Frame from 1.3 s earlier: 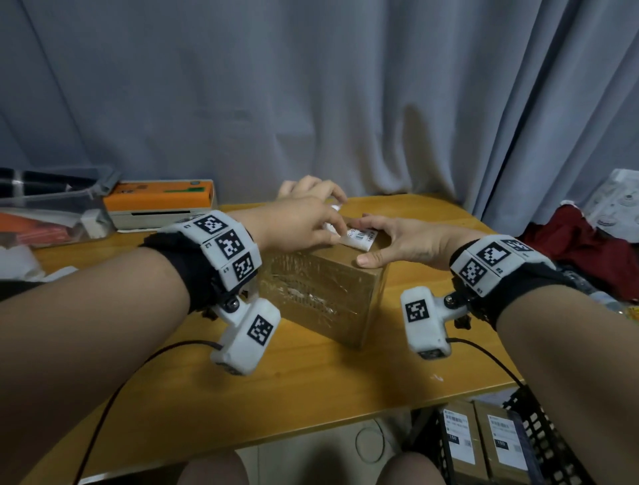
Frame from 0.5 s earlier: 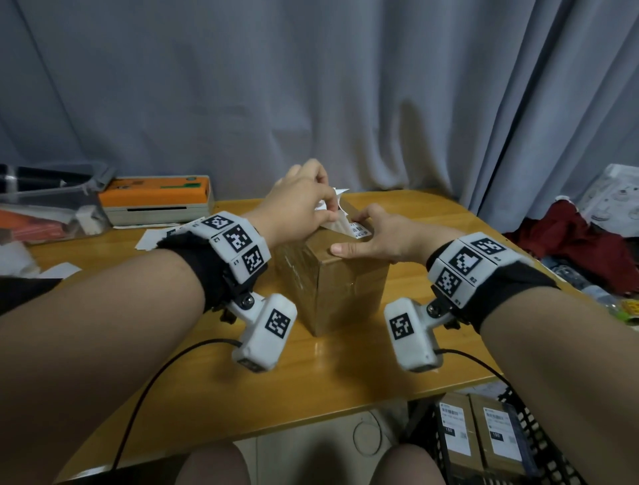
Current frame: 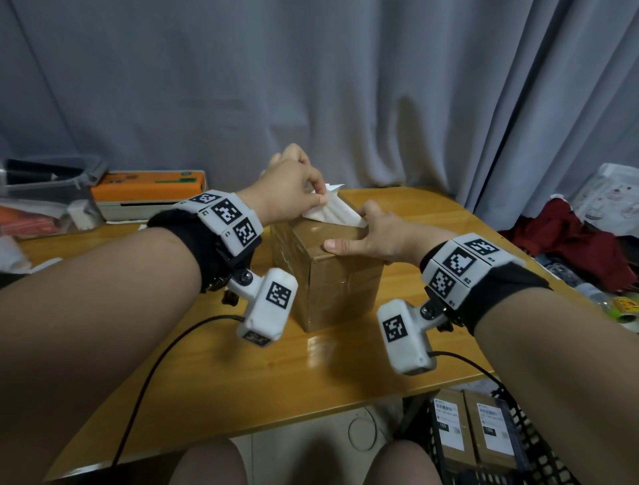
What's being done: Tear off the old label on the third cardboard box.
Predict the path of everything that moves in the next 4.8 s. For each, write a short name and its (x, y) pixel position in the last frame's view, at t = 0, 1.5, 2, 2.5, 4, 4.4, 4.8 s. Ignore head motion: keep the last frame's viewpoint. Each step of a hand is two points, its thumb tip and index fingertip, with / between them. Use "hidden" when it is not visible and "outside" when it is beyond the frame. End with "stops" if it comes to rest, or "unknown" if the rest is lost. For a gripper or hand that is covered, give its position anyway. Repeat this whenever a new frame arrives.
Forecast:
brown cardboard box: (327, 272) (314, 261) (320, 259) (321, 258) (317, 258) (329, 254) (318, 246)
old torn white label: (334, 208) (328, 201) (337, 195) (371, 193) (348, 204) (369, 150) (283, 193)
left hand: (328, 194)/(323, 194) (322, 225)/(305, 202) (321, 224)/(303, 198) (323, 226)/(302, 199) (319, 238)/(307, 206) (336, 233)/(308, 204) (273, 194)/(267, 180)
right hand: (321, 248)/(349, 218) (333, 180)/(347, 201) (337, 183)/(354, 184) (384, 180)/(396, 190) (355, 195)/(365, 201) (387, 165)/(389, 168) (301, 192)/(308, 200)

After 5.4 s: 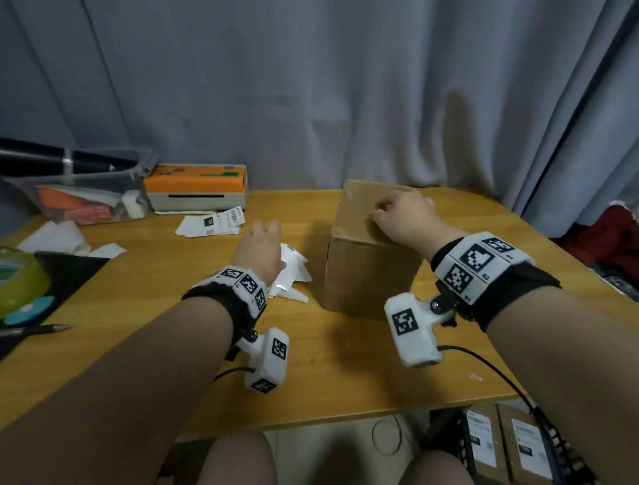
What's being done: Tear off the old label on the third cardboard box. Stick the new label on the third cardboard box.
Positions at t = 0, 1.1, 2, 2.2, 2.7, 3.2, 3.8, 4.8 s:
new shipping label printed 150: (216, 222) (216, 222) (216, 222) (216, 222) (216, 222) (232, 215) (203, 171) (343, 169)
left hand: (280, 260)/(277, 236) (377, 225)/(372, 215) (306, 189)/(306, 195) (241, 213)/(242, 221) (217, 231)/(216, 237) (247, 226)/(235, 223) (185, 159)/(186, 158) (314, 144)/(314, 150)
right hand: (375, 208)/(375, 206) (387, 212)/(402, 210) (304, 202)/(306, 187) (269, 242)/(265, 248) (286, 271)/(287, 267) (283, 218)/(282, 223) (259, 203)/(259, 200) (338, 129)/(338, 148)

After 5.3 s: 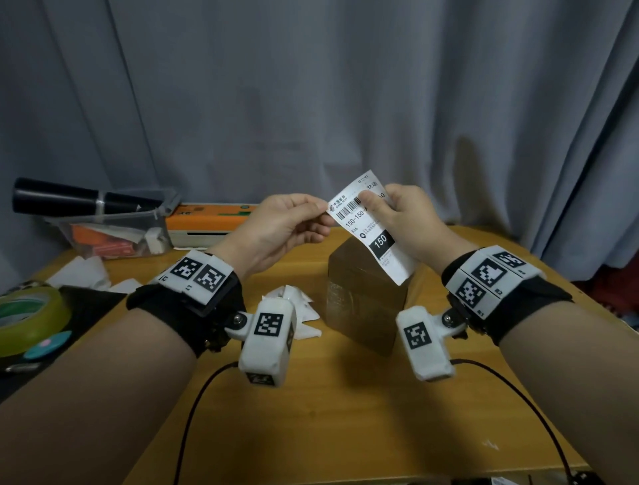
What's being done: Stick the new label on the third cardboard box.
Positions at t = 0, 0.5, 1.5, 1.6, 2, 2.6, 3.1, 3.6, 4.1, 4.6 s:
new shipping label printed 150: (371, 226) (375, 216) (347, 216) (347, 216) (350, 221) (356, 232) (336, 208) (337, 207) (339, 224) (340, 214)
left hand: (324, 206)/(335, 210) (349, 228)/(351, 230) (342, 209)/(347, 209) (344, 211)/(348, 210) (343, 205)/(348, 207) (342, 203)/(344, 208) (326, 210)/(331, 216) (335, 197)/(330, 206) (340, 207)/(337, 213) (331, 210)/(332, 216)
right hand: (355, 193)/(374, 215) (373, 184)/(368, 190) (350, 209)/(343, 201) (350, 209)/(342, 201) (348, 206)/(341, 201) (344, 203)/(340, 204) (351, 197)/(344, 202) (343, 202)/(332, 206) (335, 207)/(335, 210) (350, 198)/(348, 210)

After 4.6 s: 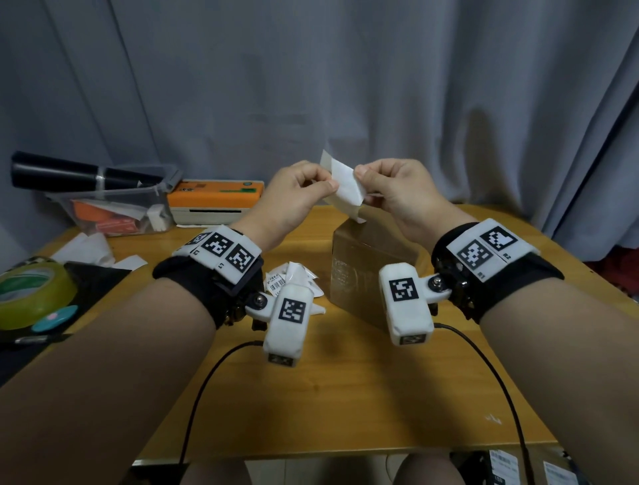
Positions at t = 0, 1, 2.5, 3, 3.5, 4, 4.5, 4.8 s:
new shipping label printed 150: (345, 186) (349, 185) (351, 174) (354, 172) (360, 175) (355, 168) (348, 176) (371, 162)
white label backing paper: hidden hidden (333, 172) (323, 172) (308, 182) (284, 178) (266, 187) (247, 188)
left hand: (336, 182)/(336, 188) (340, 175)/(338, 186) (341, 167)/(336, 176) (321, 166)/(313, 179) (290, 176)/(287, 188) (254, 175)/(250, 191) (232, 192)/(233, 207) (239, 178)/(235, 184)
right hand: (356, 170)/(353, 182) (351, 167)/(348, 181) (351, 164)/(352, 176) (362, 163)/(369, 169) (379, 165)/(384, 172) (386, 156)/(389, 159) (384, 164)/(385, 167) (393, 145)/(391, 150)

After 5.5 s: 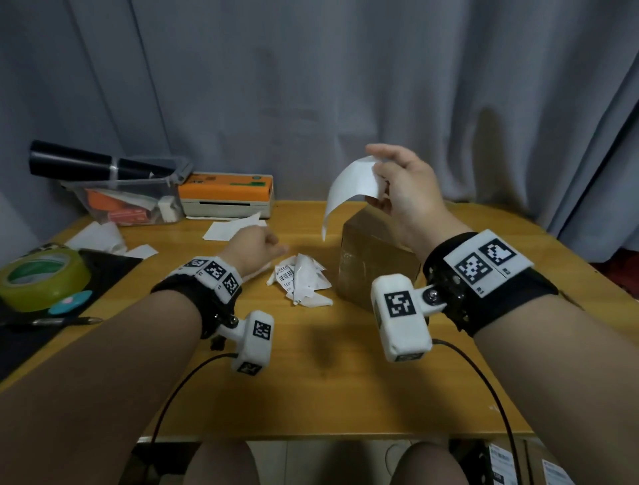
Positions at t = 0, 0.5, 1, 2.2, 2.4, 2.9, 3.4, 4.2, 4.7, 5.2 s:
new shipping label printed 150: (351, 186) (364, 165) (363, 157) (392, 194) (393, 203) (399, 214) (397, 214) stops
left hand: (289, 245)/(277, 239) (362, 200)/(336, 175) (343, 151)/(341, 152) (371, 205)/(369, 205) (368, 204)/(361, 197) (373, 213)/(370, 211) (371, 214)/(368, 213) (372, 212)/(371, 204) (370, 214)/(359, 193) (369, 216)/(355, 194)
right hand: (377, 171)/(364, 148) (382, 143)/(375, 157) (433, 128)/(415, 158) (421, 191)/(433, 173) (419, 201)/(435, 187) (419, 206)/(437, 191) (418, 206)/(431, 193) (413, 210)/(402, 204) (424, 213)/(413, 205) (416, 218)/(406, 209)

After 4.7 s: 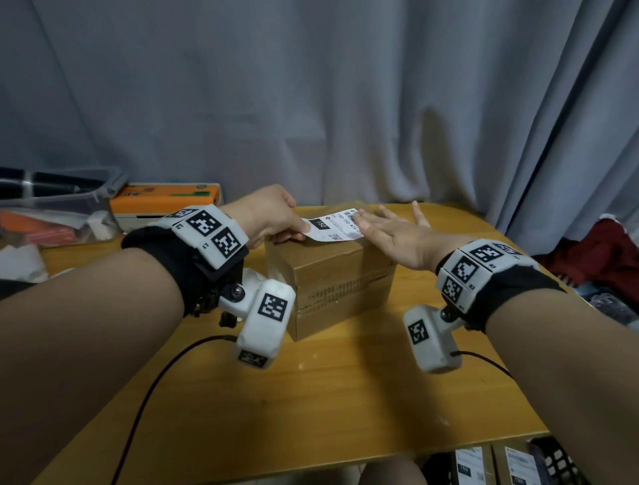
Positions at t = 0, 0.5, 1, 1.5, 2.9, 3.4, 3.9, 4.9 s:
brown cardboard box: (332, 275) (332, 275) (323, 281) (319, 281) (320, 279) (320, 279) (320, 279) (337, 275)
new shipping label printed 150: (334, 227) (331, 228) (314, 233) stops
left hand: (306, 225)/(296, 203) (304, 229)/(292, 205) (297, 255)/(279, 220) (295, 269)/(275, 218) (291, 245)/(284, 220) (303, 234)/(301, 216) (278, 232)/(290, 221) (312, 226)/(288, 221)
right hand: (362, 222)/(355, 212) (353, 228)/(347, 218) (316, 244)/(309, 230) (339, 231)/(337, 218) (331, 233)/(324, 214) (331, 227)/(328, 211) (291, 232)/(294, 213) (357, 223)/(385, 239)

